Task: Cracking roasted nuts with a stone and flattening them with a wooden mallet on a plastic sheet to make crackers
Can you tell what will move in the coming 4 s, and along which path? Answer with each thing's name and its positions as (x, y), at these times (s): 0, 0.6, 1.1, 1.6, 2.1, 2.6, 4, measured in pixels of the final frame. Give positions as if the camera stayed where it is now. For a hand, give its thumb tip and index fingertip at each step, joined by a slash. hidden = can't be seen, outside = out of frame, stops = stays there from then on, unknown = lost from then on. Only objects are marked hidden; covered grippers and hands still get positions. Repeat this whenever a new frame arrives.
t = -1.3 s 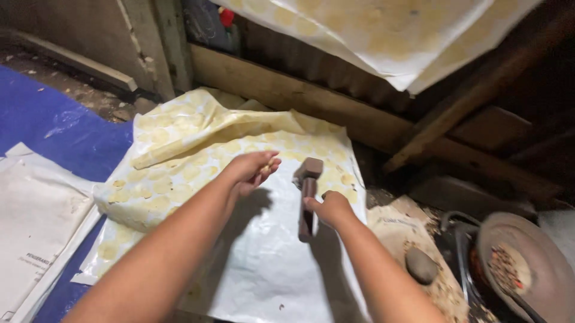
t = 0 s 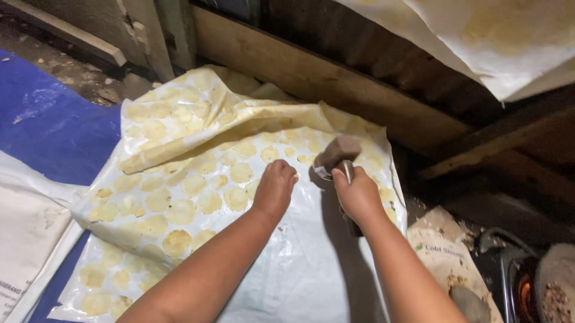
wooden mallet: (342, 170) (388, 152) (332, 175) (373, 130) (365, 129) (318, 159) (305, 160)
left hand: (297, 175)/(295, 172) (309, 177)/(305, 171) (289, 175)/(290, 171) (291, 172)/(289, 168) (291, 162)/(298, 154) (259, 175)/(262, 171) (267, 180)/(267, 160)
right hand: (331, 172)/(345, 178) (359, 166)/(368, 173) (325, 179)/(340, 185) (348, 152)/(350, 155) (351, 142)/(358, 149) (306, 162)/(319, 172) (290, 166)/(307, 174)

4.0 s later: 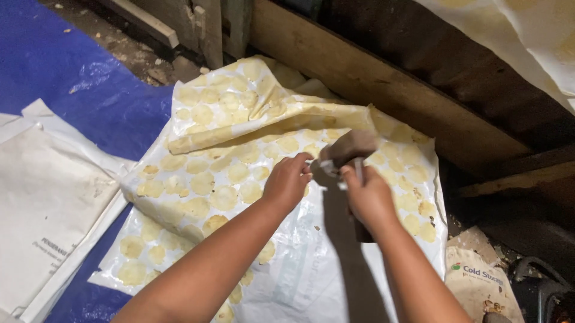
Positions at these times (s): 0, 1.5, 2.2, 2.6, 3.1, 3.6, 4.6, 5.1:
wooden mallet: (352, 166) (347, 190) (421, 171) (355, 180) (470, 167) (363, 217) (389, 241) (386, 255)
plastic sheet covered with yellow crackers: (256, 161) (256, 161) (256, 161) (256, 161) (256, 161) (252, 148) (299, 127) (329, 151)
left hand: (306, 180)/(310, 161) (304, 184)/(306, 177) (325, 179)/(328, 172) (285, 176)/(288, 172) (341, 192)/(346, 179) (281, 102)/(289, 129) (349, 136)/(341, 119) outside
right hand: (338, 170)/(351, 180) (341, 202)/(353, 208) (389, 189)/(388, 200) (344, 193)/(357, 203) (444, 183)/(437, 207) (358, 232)/(366, 240) (378, 250)/(386, 260) outside

